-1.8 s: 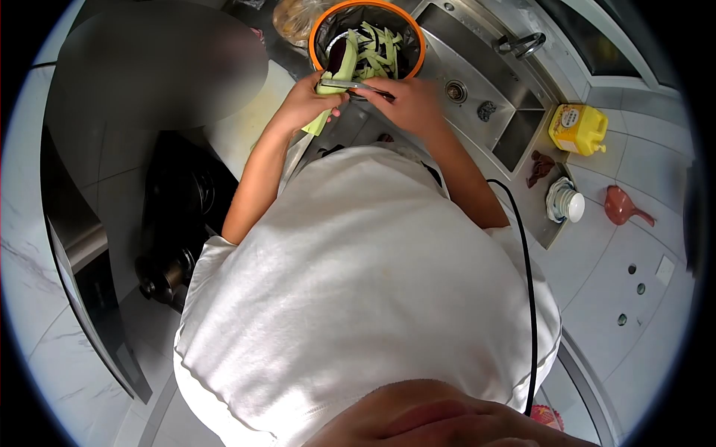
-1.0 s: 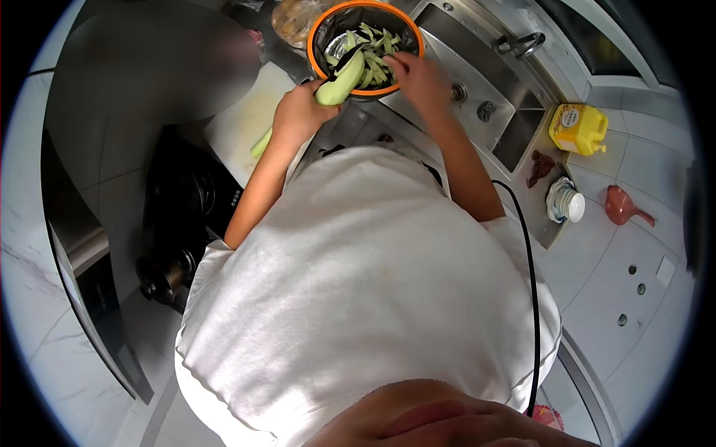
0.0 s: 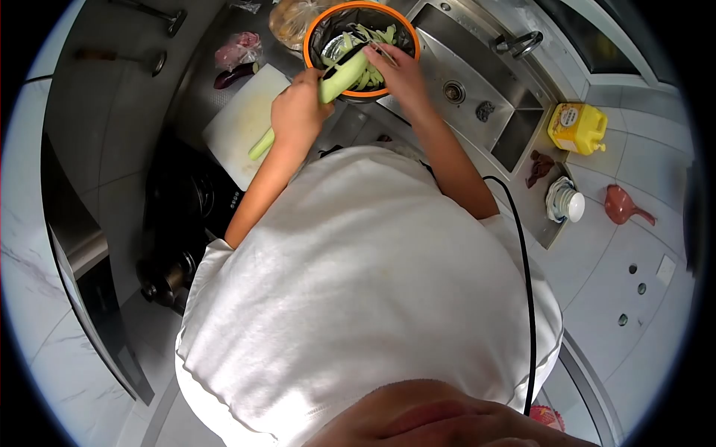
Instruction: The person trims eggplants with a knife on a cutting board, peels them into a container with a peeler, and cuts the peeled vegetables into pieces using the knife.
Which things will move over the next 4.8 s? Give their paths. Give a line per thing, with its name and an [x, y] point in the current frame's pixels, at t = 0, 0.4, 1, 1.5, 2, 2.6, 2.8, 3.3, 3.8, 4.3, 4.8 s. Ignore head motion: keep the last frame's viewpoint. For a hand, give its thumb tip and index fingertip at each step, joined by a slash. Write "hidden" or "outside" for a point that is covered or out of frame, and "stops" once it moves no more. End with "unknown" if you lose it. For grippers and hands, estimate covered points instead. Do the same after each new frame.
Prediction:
metal vegetable peeler: [375, 46] [395, 35] [334, 83] [349, 67] [362, 56] [355, 55] [348, 68] [374, 61] [375, 61] [360, 71] [350, 71]
long eggplant: [336, 83] [330, 80] [322, 81] [316, 84] [307, 93] [320, 96] [322, 101] [310, 91] [313, 111] stops
left hand: [328, 101]/[319, 76] [323, 105]/[314, 78] [331, 97]/[317, 84] [322, 101]/[305, 81] [311, 109]/[296, 89] [324, 109]/[308, 84] [338, 109]/[329, 87] [325, 98]/[309, 82] [327, 103]/[328, 86] [330, 105]/[336, 95] [326, 111]/[336, 99]
right hand: [369, 47]/[370, 48] [384, 41]/[404, 33] [348, 92]/[342, 78] [364, 78]/[358, 64] [378, 68]/[377, 56] [352, 72]/[346, 69] [345, 79]/[338, 73] [378, 73]/[381, 62] [383, 70]/[383, 66] [371, 80]/[370, 73] [367, 79]/[363, 74]

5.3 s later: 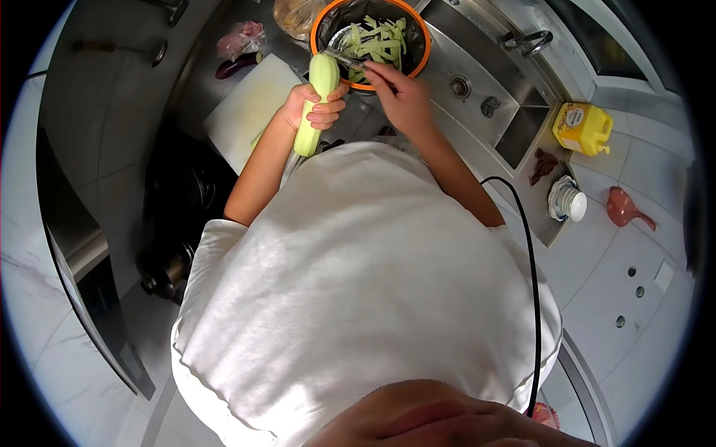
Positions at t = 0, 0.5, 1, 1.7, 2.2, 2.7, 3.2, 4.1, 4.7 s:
metal vegetable peeler: [354, 65] [372, 54] [285, 105] [287, 110] [296, 86] [381, 50] [352, 75] [391, 46] [383, 49]
long eggplant: [317, 105] [299, 104] [257, 106] [243, 105] stops
long eggplant: [237, 65] [237, 65] [237, 65] [243, 66] [268, 87] [330, 77] [343, 58] [336, 64] [337, 62]
left hand: [310, 97]/[323, 96] [306, 104]/[317, 100] [264, 112]/[254, 95] [242, 76]/[228, 63] [274, 96]/[278, 97] [335, 97]/[334, 91] [348, 86]/[338, 79] [339, 92]/[314, 74] [332, 84]/[314, 63]
right hand: [376, 70]/[371, 60] [381, 70]/[381, 65] [290, 111]/[289, 110] [292, 116]/[290, 116] [313, 95]/[310, 81] [384, 62]/[385, 52] [363, 84]/[363, 73] [393, 51]/[394, 52] [385, 58]/[386, 58]

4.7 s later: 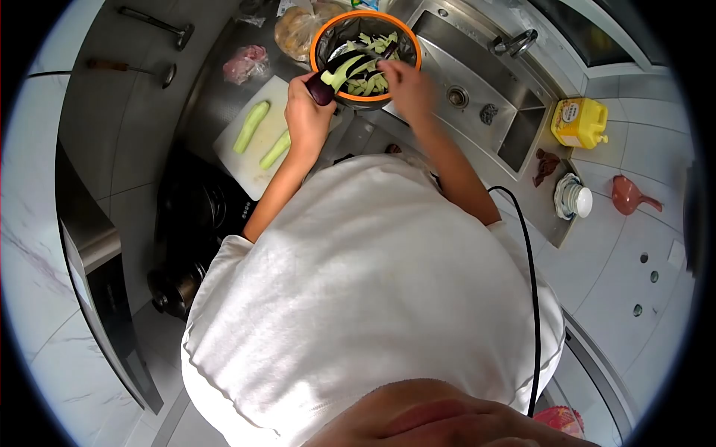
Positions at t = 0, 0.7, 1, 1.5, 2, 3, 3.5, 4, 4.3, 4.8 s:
metal vegetable peeler: [376, 61] [371, 45] [400, 47] [396, 50] [391, 56] [364, 59] [348, 69] [380, 41] [356, 39] [400, 44]
long eggplant: [335, 76] [342, 65] [323, 69] [335, 71] [326, 66] [334, 76] [334, 70] [336, 69] [354, 71] [327, 78]
left hand: [332, 97]/[313, 79] [352, 92]/[326, 69] [339, 89]/[314, 72] [346, 94]/[326, 77] [337, 86]/[313, 71] [332, 95]/[307, 81] [329, 93]/[311, 78] [329, 94]/[313, 73] [344, 95]/[333, 67] [334, 108]/[318, 91]
right hand: [378, 69]/[379, 69] [369, 48]/[370, 58] [398, 55]/[410, 54] [397, 56]/[401, 56] [393, 62]/[400, 64] [365, 68]/[373, 67] [356, 77]/[362, 75] [377, 50]/[376, 58] [360, 48]/[361, 61] [383, 57]/[403, 53]

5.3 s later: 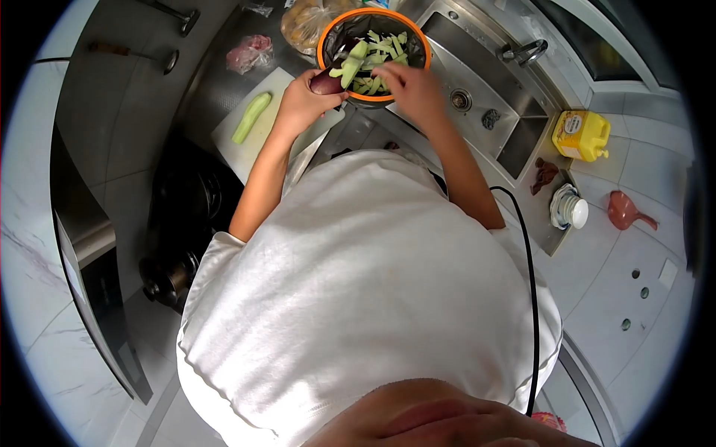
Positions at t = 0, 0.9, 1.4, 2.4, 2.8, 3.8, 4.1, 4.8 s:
metal vegetable peeler: [371, 68] [406, 52] [410, 49] [343, 80] [406, 45] [404, 48] [408, 52] [392, 62]
long eggplant: [340, 70] [340, 69] [342, 73] [338, 63] [341, 68] [323, 40] [309, 65] [340, 92]
left hand: [346, 96]/[333, 81] [332, 99]/[309, 65] [330, 100]/[308, 48] [341, 91]/[322, 78] [340, 95]/[324, 78] [325, 58]/[302, 38] [278, 36]/[316, 34] [350, 102]/[354, 82]
right hand: [377, 72]/[378, 68] [404, 59]/[412, 67] [407, 57]/[419, 63] [357, 89]/[359, 83] [408, 56]/[419, 65] [408, 61]/[404, 61] [417, 62]/[409, 62] [392, 71]/[395, 68]

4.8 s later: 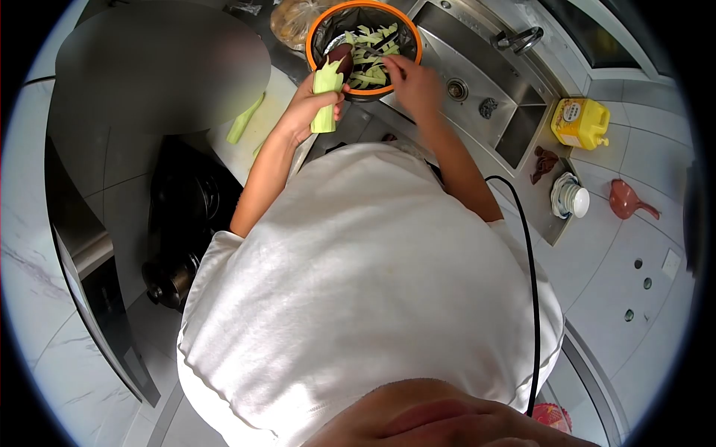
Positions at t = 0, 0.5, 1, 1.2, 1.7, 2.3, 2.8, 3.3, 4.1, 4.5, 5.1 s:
metal vegetable peeler: [381, 55] [349, 68] [345, 74] [372, 54] [344, 74] [348, 65] [357, 61] [393, 43] [385, 45] [386, 49] [374, 51]
long eggplant: [329, 88] [328, 87] [329, 81] [331, 81] [326, 79] [327, 71] [324, 69] [332, 69] [323, 74] [323, 80] [322, 89]
left hand: [339, 97]/[343, 77] [340, 96]/[340, 75] [338, 95]/[334, 72] [338, 97]/[330, 73] [334, 93]/[322, 71] [332, 85]/[321, 62] [328, 83]/[318, 59] [331, 87]/[326, 54] [328, 89]/[318, 57] [334, 88]/[332, 72] [333, 95]/[335, 88]
right hand: [382, 64]/[385, 60] [361, 79]/[365, 71] [357, 86]/[363, 79] [373, 65]/[380, 62] [356, 85]/[364, 78] [359, 73]/[365, 64] [369, 70]/[376, 64] [394, 48]/[402, 52] [391, 53]/[397, 54] [385, 56]/[393, 57] [384, 62]/[390, 61]

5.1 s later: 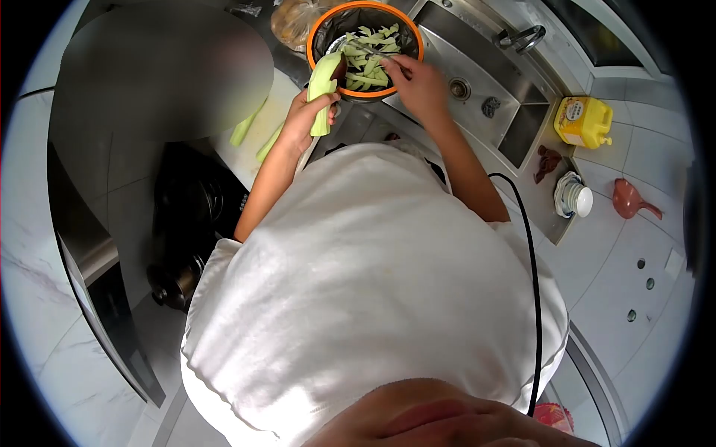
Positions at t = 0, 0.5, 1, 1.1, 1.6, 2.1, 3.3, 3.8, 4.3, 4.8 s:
metal vegetable peeler: [376, 53] [384, 51] [384, 53] [390, 50] [387, 48] [383, 54] [393, 46] [393, 46] [379, 60] [377, 53]
left hand: [335, 98]/[336, 91] [336, 92]/[346, 85] [334, 91]/[336, 90] [330, 90]/[332, 88] [332, 88]/[339, 85] [333, 101]/[340, 97] [328, 86]/[340, 85] [323, 81]/[347, 82] [334, 100]/[338, 93] [336, 104]/[344, 82]
right hand: [386, 64]/[392, 63] [392, 61]/[400, 58] [386, 61]/[394, 58] [392, 59]/[400, 57] [391, 56]/[399, 55] [388, 61]/[395, 60] [397, 55]/[402, 52] [398, 57]/[405, 55] [380, 70]/[386, 64] [382, 67]/[387, 64]

